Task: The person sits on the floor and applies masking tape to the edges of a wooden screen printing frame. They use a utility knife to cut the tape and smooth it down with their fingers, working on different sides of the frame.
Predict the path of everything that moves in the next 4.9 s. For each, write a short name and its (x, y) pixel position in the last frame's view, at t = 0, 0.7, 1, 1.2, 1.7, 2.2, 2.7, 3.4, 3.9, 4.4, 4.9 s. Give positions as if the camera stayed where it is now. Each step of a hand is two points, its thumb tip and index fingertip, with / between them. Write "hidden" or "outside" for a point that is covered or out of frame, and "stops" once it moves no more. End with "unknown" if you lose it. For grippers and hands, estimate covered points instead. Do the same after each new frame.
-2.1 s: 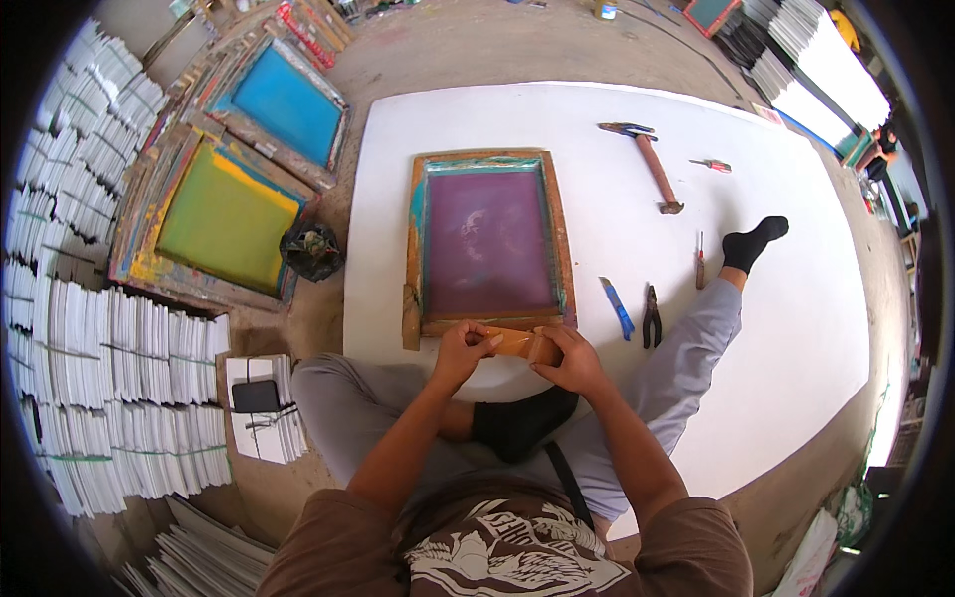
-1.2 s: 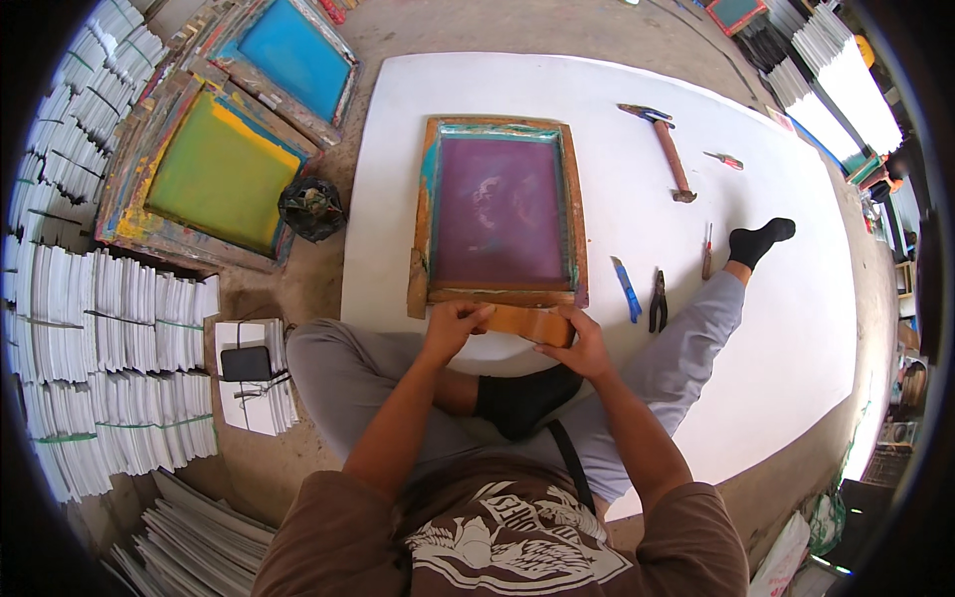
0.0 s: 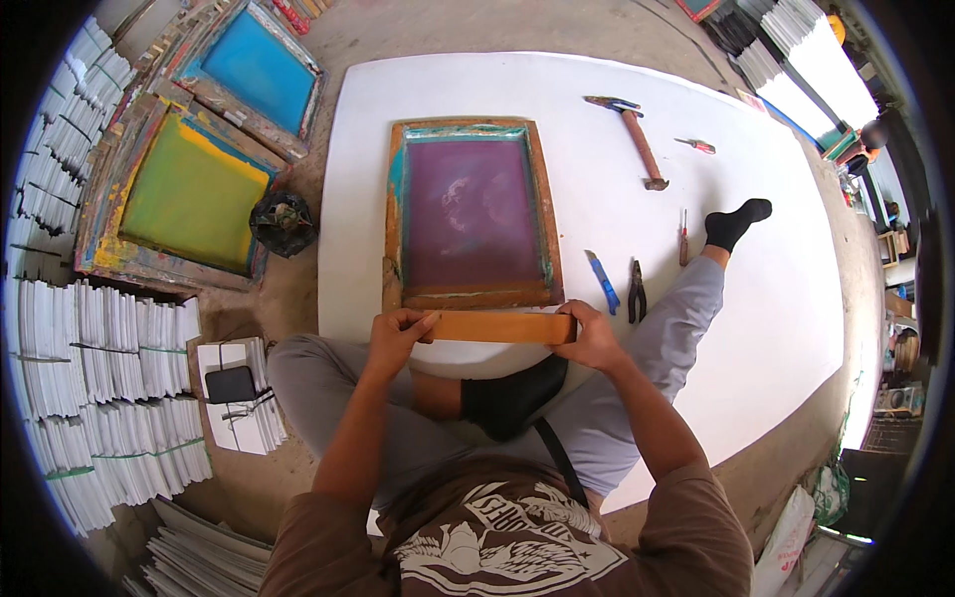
brown tape roll: (560, 328) (577, 320) (569, 321) (577, 315) (584, 316) (587, 308) (577, 299) (567, 295) (568, 295) (591, 293) (586, 291)
left hand: (434, 314)/(430, 322) (421, 310)/(418, 316) (411, 306)/(409, 312) (418, 313)/(411, 320) (417, 312)/(411, 318) (414, 304)/(405, 311) (418, 302)/(405, 308) stops
right hand: (551, 343)/(558, 312) (561, 338)/(565, 307) (563, 342)/(564, 305) (569, 337)/(569, 296) (574, 340)/(584, 300) (576, 331)/(578, 298) (573, 316)/(572, 297) (568, 310)/(564, 293) (568, 309)/(564, 292) (559, 315)/(557, 287) (607, 283)/(612, 276)

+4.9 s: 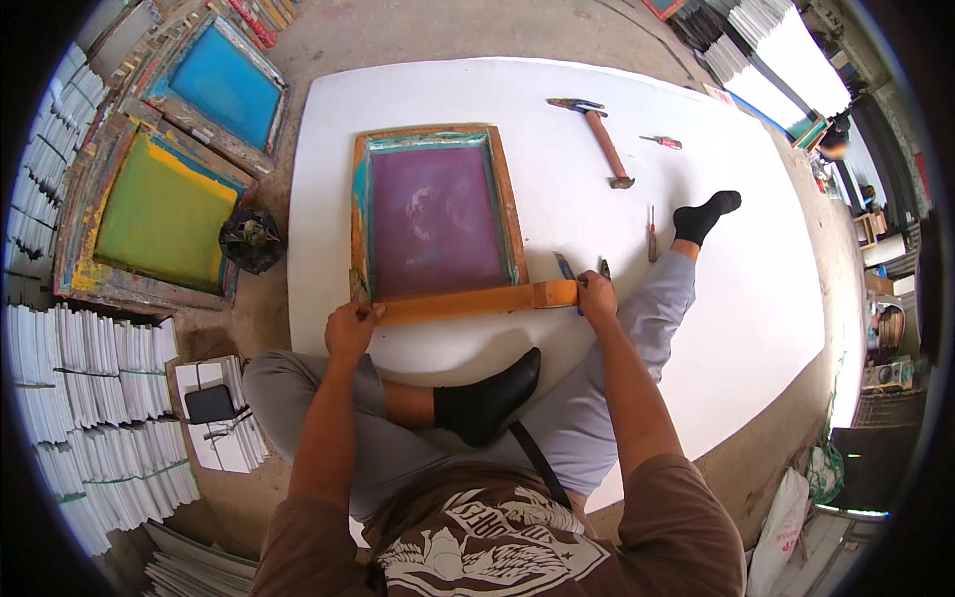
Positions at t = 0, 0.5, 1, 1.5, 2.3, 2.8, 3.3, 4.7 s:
brown tape roll: (555, 294) (555, 294) (555, 294) (555, 294) (555, 294) (553, 299) (587, 286) (583, 244)
blue utility knife: (570, 278) (569, 281) (530, 304) (529, 303) (539, 320) (566, 280) (603, 274) (570, 280)
left hand: (383, 311)/(369, 317) (383, 312)/(370, 318) (384, 310)/(372, 314) (384, 310)/(373, 316) (385, 308)/(372, 316) (382, 310)/(370, 318) (373, 313)/(365, 320) (357, 306)/(344, 305)
right hand: (577, 283)/(582, 276) (568, 296)/(575, 281) (532, 316)/(535, 297) (530, 318)/(533, 299) (542, 336)/(552, 312) (557, 300)/(573, 293) (595, 297)/(602, 279) (456, 341)/(456, 331)

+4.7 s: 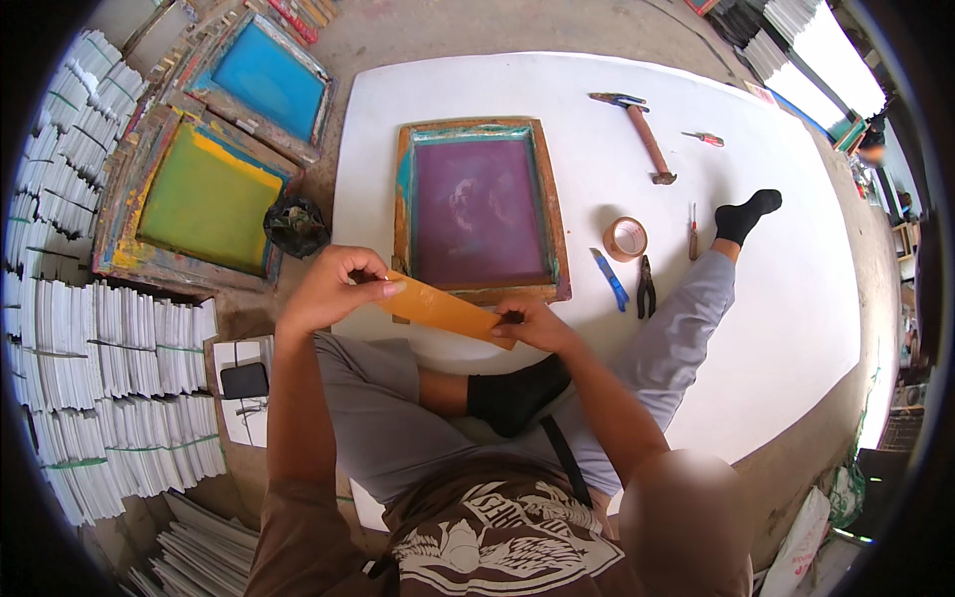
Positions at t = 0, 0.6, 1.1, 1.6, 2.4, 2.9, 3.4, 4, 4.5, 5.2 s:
strip of brown tape: (443, 310) (476, 280) (478, 273) (484, 277) (478, 281) (477, 286) (482, 292) (482, 303) stops
left hand: (397, 288)/(384, 287) (401, 269)/(396, 273) (406, 268)/(401, 273) (412, 277)/(406, 283) (407, 278)/(400, 274) (401, 293)/(400, 291) (409, 298)/(411, 294) (409, 305)/(412, 306) (403, 310)/(413, 310) (396, 313)/(403, 314)
right hand: (495, 331)/(495, 320) (555, 282)/(553, 278) (559, 270)/(558, 265) (564, 275)/(576, 269) (558, 280)/(558, 274) (555, 281)/(555, 274) (554, 288)/(554, 283) (556, 295)/(556, 294) (556, 299)/(556, 299) (557, 301)/(555, 303)

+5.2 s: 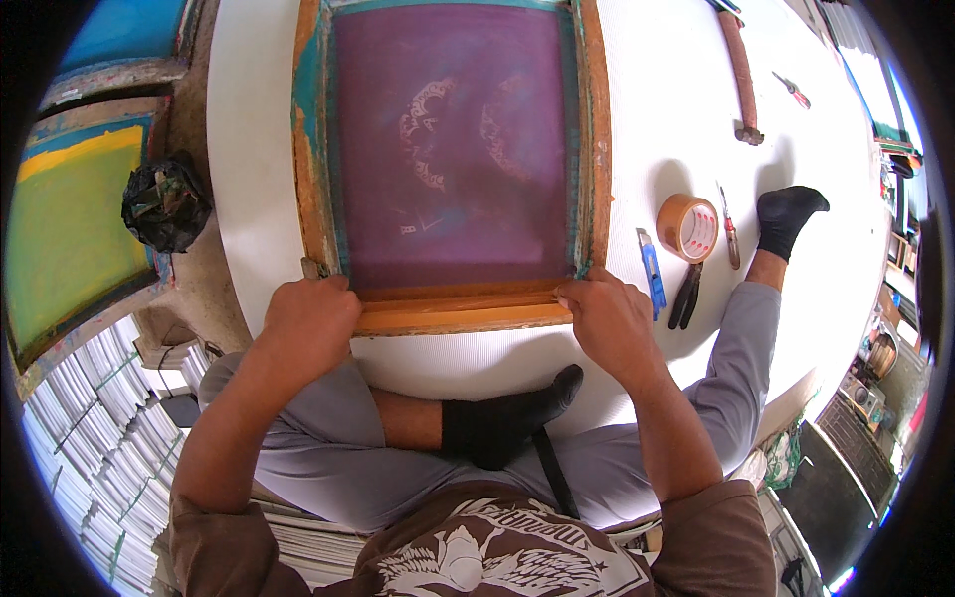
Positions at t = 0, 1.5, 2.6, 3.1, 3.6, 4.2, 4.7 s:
strip of brown tape: (460, 307) (455, 309) (460, 311) (466, 299) (468, 299) (462, 343) (462, 343)
left hand: (329, 324)/(341, 315) (519, 334)/(517, 292) (514, 319)/(508, 300) (462, 304)/(459, 268) (375, 302)/(381, 273) (381, 342)/(364, 317) (366, 302)/(352, 300)
right hand: (572, 299)/(566, 295) (556, 302)/(558, 295) (551, 315)/(554, 284) (553, 292)/(556, 265) (555, 284)/(557, 257) (507, 317)/(511, 284) (379, 302)/(370, 284)

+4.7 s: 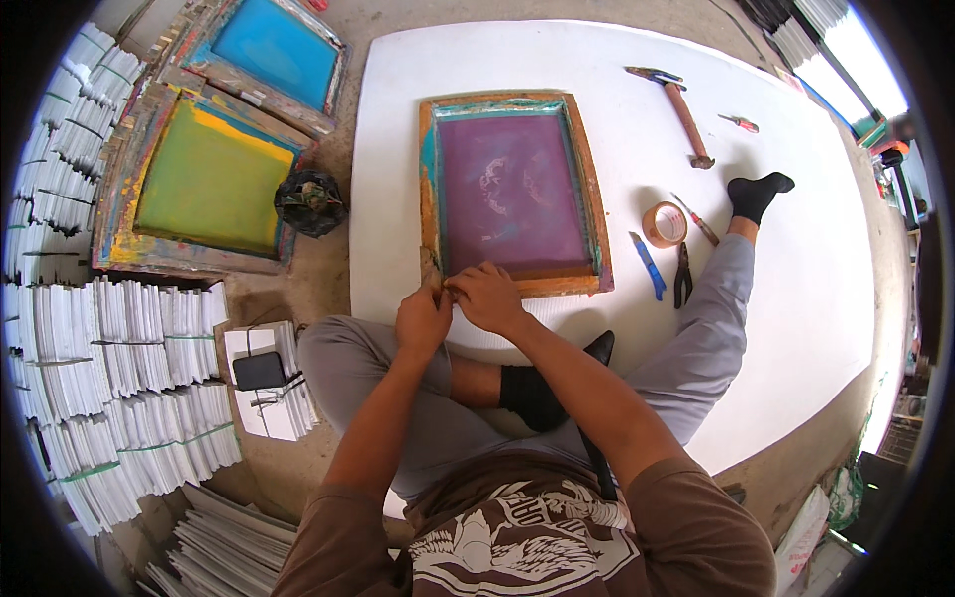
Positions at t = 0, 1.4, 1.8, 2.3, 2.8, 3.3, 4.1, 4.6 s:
left hand: (448, 293)/(436, 297) (437, 294)/(431, 301) (436, 297)/(430, 308) (433, 293)/(426, 303) (443, 288)/(432, 288) (560, 307)/(554, 271) (567, 304)/(570, 276) (551, 301)/(580, 285)
right hand: (458, 293)/(452, 283) (458, 316)/(448, 290) (463, 323)/(449, 293) (467, 329)/(446, 296) (470, 337)/(457, 302) (594, 284)/(583, 267) (592, 297)/(586, 285) (601, 281)/(612, 266)

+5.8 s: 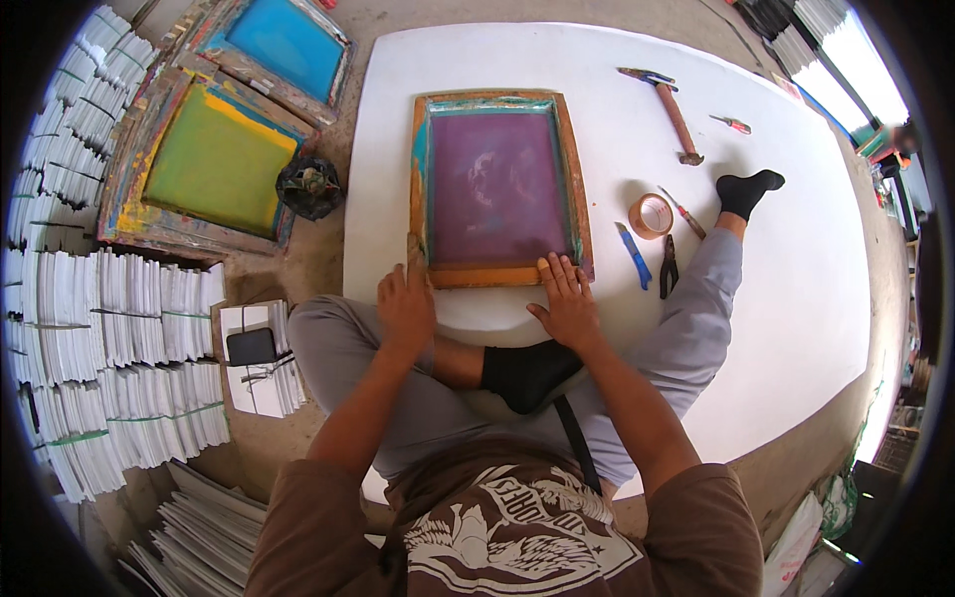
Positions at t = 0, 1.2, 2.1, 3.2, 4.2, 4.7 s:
left hand: (436, 296)/(416, 265) (428, 299)/(415, 264) (459, 299)/(448, 262) (475, 311)/(468, 270) (441, 266)/(412, 264) (425, 217)/(396, 214)

